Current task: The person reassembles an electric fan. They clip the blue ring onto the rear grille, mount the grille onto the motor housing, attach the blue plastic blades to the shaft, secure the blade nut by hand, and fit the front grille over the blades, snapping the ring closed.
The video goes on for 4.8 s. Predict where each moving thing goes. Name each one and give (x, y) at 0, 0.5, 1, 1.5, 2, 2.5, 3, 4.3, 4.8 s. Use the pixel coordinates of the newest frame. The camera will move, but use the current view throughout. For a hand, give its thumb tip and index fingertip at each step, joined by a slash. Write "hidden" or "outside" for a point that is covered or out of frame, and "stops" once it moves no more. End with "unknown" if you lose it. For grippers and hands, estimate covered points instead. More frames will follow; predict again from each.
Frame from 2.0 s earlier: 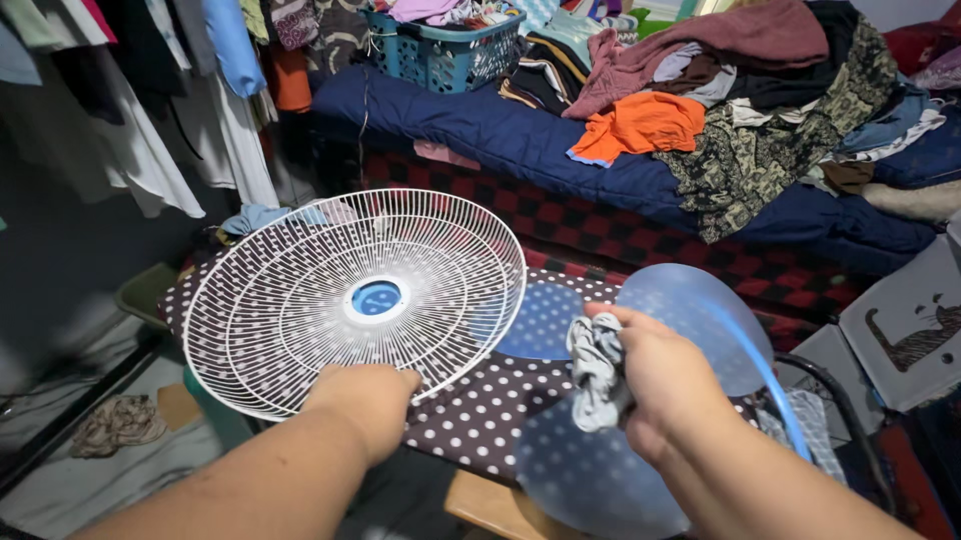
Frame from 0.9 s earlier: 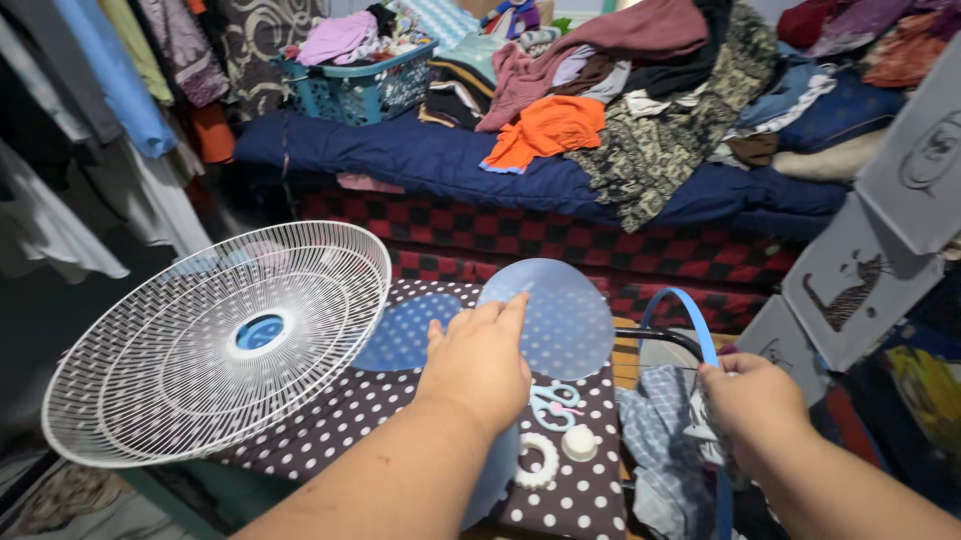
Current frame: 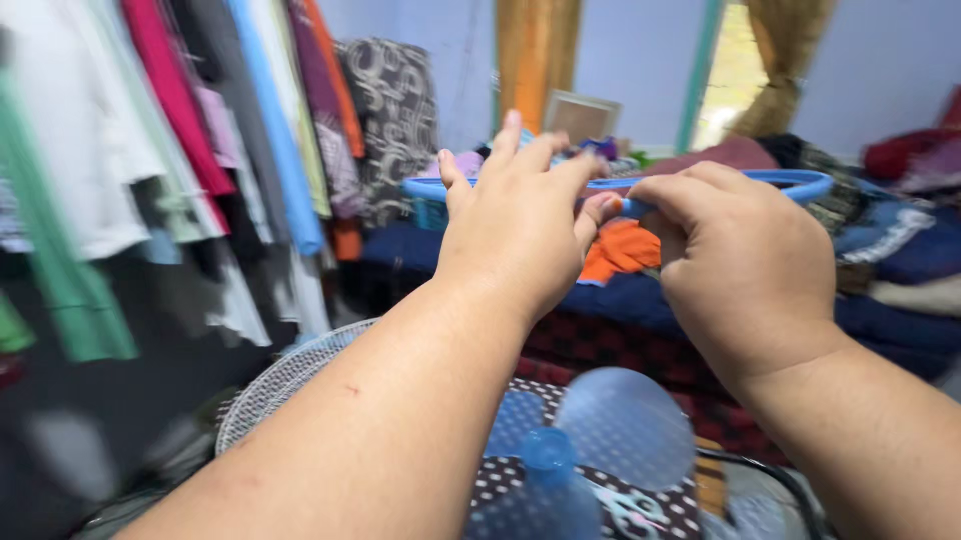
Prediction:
blue plastic fan ring: (623, 189) (147, 196) outside outside outside outside outside outside outside
gray patterned cloth: (663, 381) (388, 125) outside outside outside outside outside outside outside
left hand: (610, 206)/(597, 170) (218, 104)/(234, 157) outside outside outside outside outside outside outside
right hand: (655, 223)/(636, 195) outside (6, 258)/outside outside outside outside outside outside outside

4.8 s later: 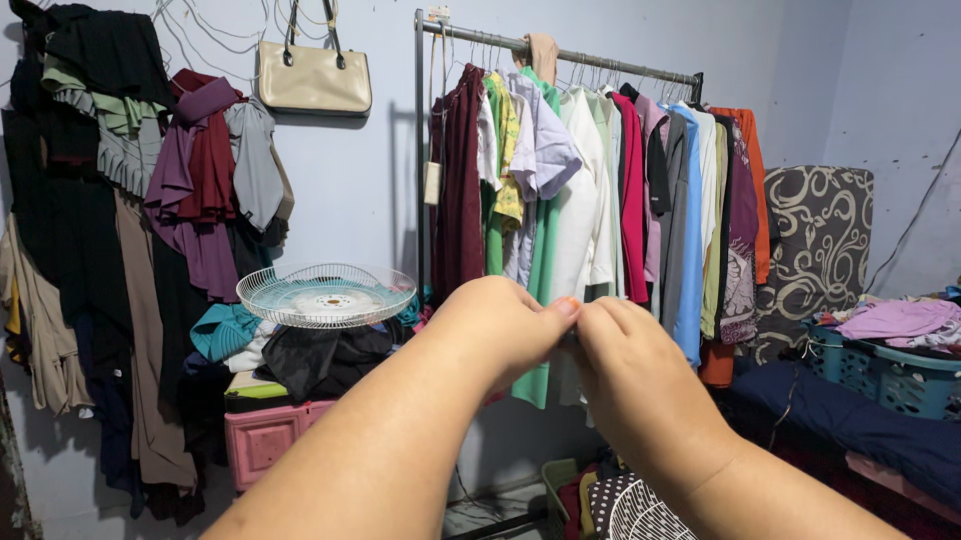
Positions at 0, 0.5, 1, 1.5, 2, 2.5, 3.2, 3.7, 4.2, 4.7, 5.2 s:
blue plastic fan ring: (574, 333) (562, 340) (539, 356) (557, 326) (588, 321) (597, 321) (615, 320) (617, 312) (611, 324) (624, 306) (632, 307)
gray patterned cloth: (635, 314) (604, 333) (620, 338) (646, 306) (659, 311) (677, 318) (619, 319) (638, 308) (674, 321) (708, 331) (712, 336)
left hand: (571, 307)/(546, 350) (532, 327)/(511, 350) (521, 338)/(509, 376) (524, 315)/(523, 353) (514, 319)/(520, 349) (521, 308)/(524, 340) (609, 320)/(583, 340) (592, 310)/(573, 332) (576, 296)/(565, 336) (554, 294)/(537, 329) (548, 292)/(540, 310)
right hand: (584, 354)/(575, 331) (617, 355)/(612, 336) (628, 358)/(627, 342) (649, 325)/(644, 306) (670, 332)/(654, 306) (683, 340)/(673, 320) (650, 345)/(635, 323) (671, 336)/(657, 313) (688, 336)/(684, 325) (698, 353)/(694, 343) (703, 354)/(706, 344)

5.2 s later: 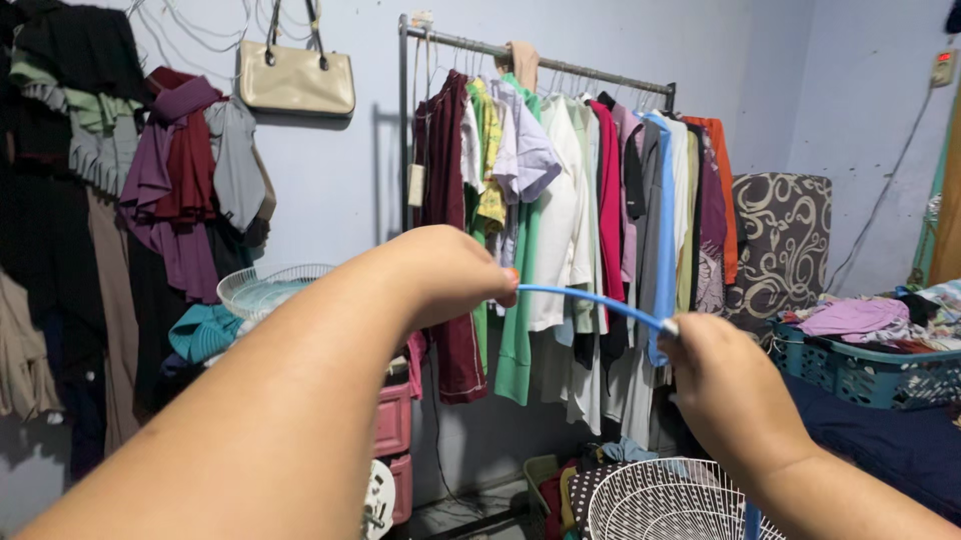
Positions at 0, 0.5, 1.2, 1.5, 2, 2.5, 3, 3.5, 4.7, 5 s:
blue plastic fan ring: (593, 303) (583, 321) (585, 265) (567, 281) (567, 316) (567, 305) (561, 310) (551, 302) (541, 319) (553, 315)
gray patterned cloth: (668, 328) (631, 335) (634, 279) (638, 297) (643, 324) (657, 326) (642, 326) (631, 323) (604, 331) (637, 348)
left hand: (512, 291)/(506, 308) (537, 294)/(523, 321) (517, 258)/(520, 294) (572, 271)/(542, 298) (491, 290)/(459, 310) (471, 319)/(473, 342) (485, 282)/(483, 317) (467, 289)/(466, 312) (481, 319)/(473, 353) (470, 292)/(467, 313)
right hand: (660, 345)/(663, 335) (631, 365)/(633, 335) (634, 298)/(641, 272) (588, 315)/(591, 301) (650, 344)/(650, 331) (649, 341)/(652, 337) (647, 342)/(642, 323) (634, 334)/(632, 323) (604, 348)/(604, 342) (634, 371)/(637, 365)

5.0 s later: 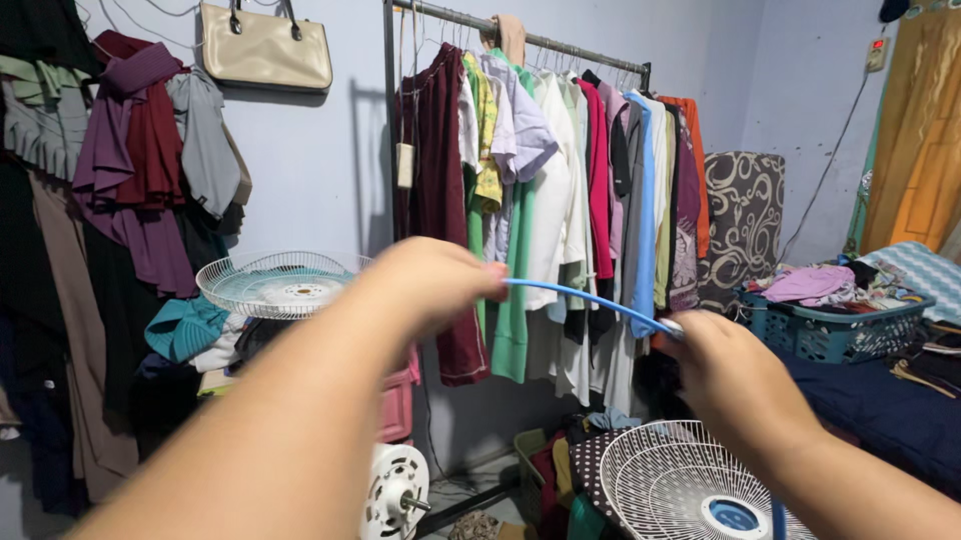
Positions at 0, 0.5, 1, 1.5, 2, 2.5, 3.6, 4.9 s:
blue plastic fan ring: (589, 299) (608, 308) (627, 334) (615, 344) (620, 314) (629, 339) outside (736, 474)
gray patterned cloth: (670, 327) (681, 324) (671, 331) (682, 334) (723, 329) (701, 353) outside hidden
left hand: (509, 280)/(501, 301) (566, 297)/(548, 307) (664, 325)/(648, 330) (660, 336)/(648, 337) (601, 306)/(608, 316) (666, 330)/(650, 333) (662, 421)/(669, 440) (572, 531)/outside
right hand: (667, 349)/(670, 343) (697, 347)/(692, 338) (699, 356)/(692, 341) (708, 343)/(699, 325) (714, 347)/(719, 344) (701, 377)/(713, 371) outside outside

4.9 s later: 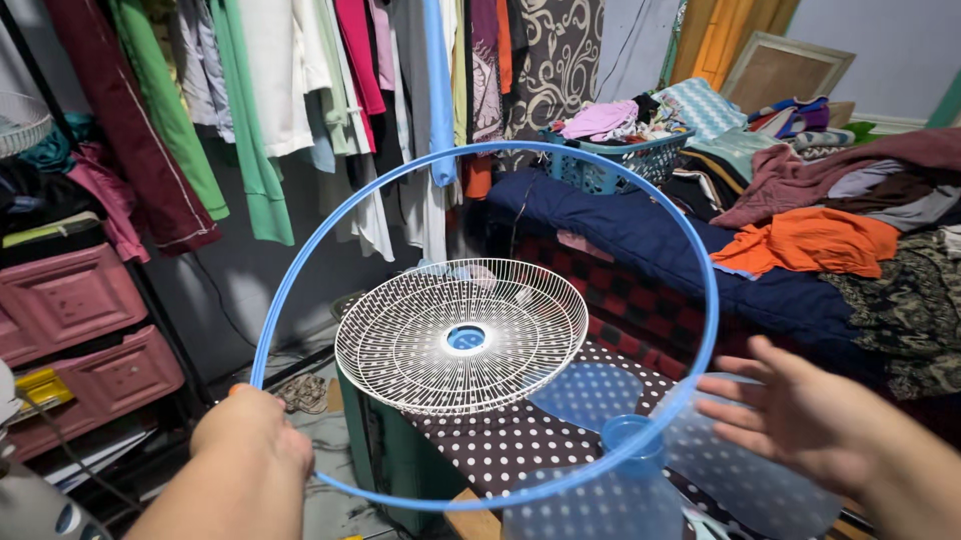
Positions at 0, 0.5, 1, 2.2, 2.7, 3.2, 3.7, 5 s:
blue plastic fan ring: (483, 326) (456, 343) (472, 376) (386, 303) stops
white fan grille with perforated hub: (18, 123) (18, 123) (18, 123) (18, 123) (18, 123) (18, 123) (18, 123) outside
left hand: (248, 406)/(258, 416) (304, 401)/(308, 401) (339, 404)/(347, 411) (209, 326)/(180, 279) outside outside outside outside
right hand: (754, 340)/(712, 368) (587, 353)/(574, 361) (586, 390)/(584, 390) (415, 320)/(434, 285) (61, 335)/(76, 298) outside outside/(24, 299) outside

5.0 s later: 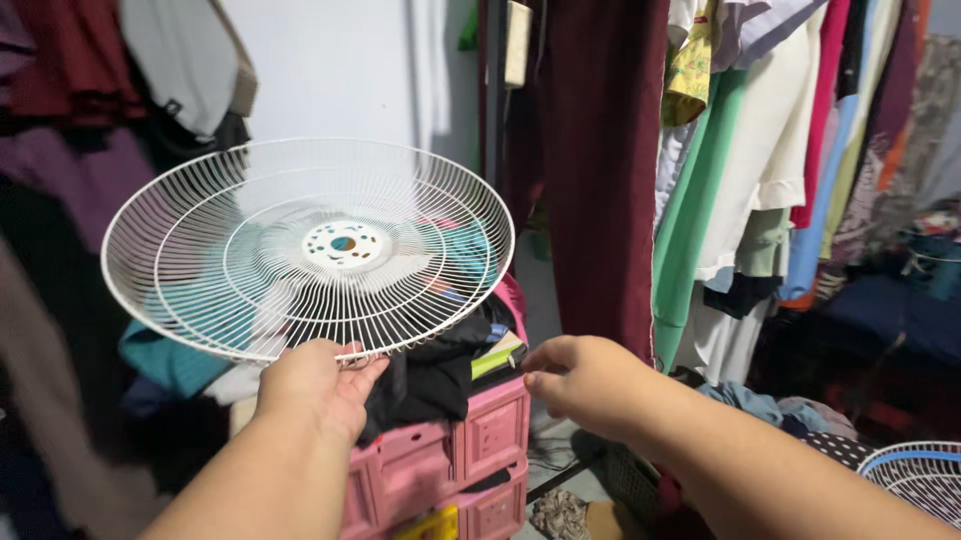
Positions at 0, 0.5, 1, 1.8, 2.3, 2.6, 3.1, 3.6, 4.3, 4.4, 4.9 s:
white fan grille with perforated hub: (330, 246) (385, 285) (626, 256) (699, 483) outside outside outside outside outside outside outside
left hand: (341, 350)/(338, 335) (360, 513)/(296, 447) outside unknown
right hand: (525, 381)/(525, 375) (639, 371)/(625, 351) (804, 426)/(778, 384) outside outside outside outside outside outside stops

